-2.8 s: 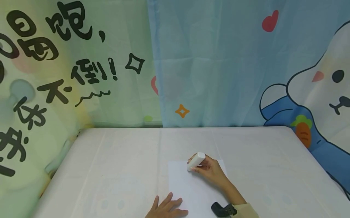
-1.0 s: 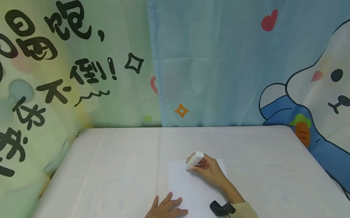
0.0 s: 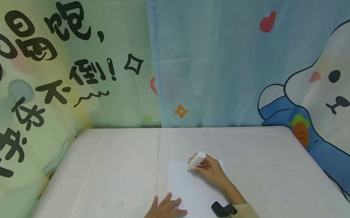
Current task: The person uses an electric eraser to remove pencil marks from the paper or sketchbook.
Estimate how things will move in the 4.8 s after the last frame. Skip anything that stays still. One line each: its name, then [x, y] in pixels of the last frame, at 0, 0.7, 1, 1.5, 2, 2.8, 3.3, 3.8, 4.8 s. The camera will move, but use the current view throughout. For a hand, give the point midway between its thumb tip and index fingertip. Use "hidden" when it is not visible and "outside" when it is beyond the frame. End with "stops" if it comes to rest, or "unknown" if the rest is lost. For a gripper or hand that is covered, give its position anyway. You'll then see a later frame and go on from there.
white electric eraser: [197, 160] [200, 161] [202, 161] [205, 160] [206, 161] [207, 160] [210, 160] [212, 160] [216, 160]
right hand: [202, 160] [205, 160] [207, 160] [209, 160] [211, 160] [212, 160] [215, 159] [217, 159] [220, 159]

